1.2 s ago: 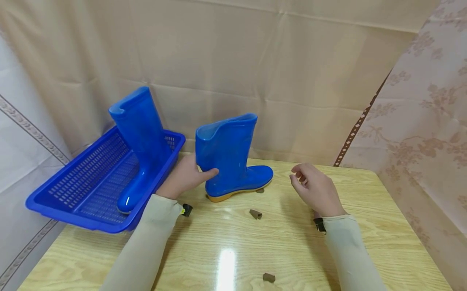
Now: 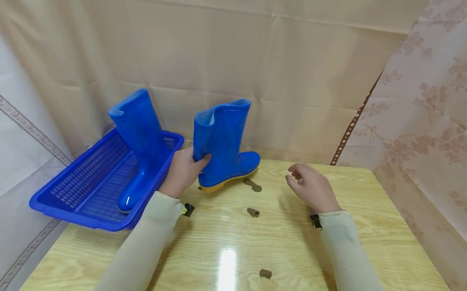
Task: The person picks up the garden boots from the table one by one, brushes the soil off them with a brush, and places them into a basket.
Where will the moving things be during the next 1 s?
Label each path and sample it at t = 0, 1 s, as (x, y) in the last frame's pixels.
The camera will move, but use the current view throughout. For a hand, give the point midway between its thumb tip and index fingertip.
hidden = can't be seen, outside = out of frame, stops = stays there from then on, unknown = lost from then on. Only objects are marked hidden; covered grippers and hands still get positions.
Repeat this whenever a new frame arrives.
blue rubber boot: (223, 149) (158, 122)
left hand: (210, 155) (148, 130)
right hand: (288, 174) (262, 172)

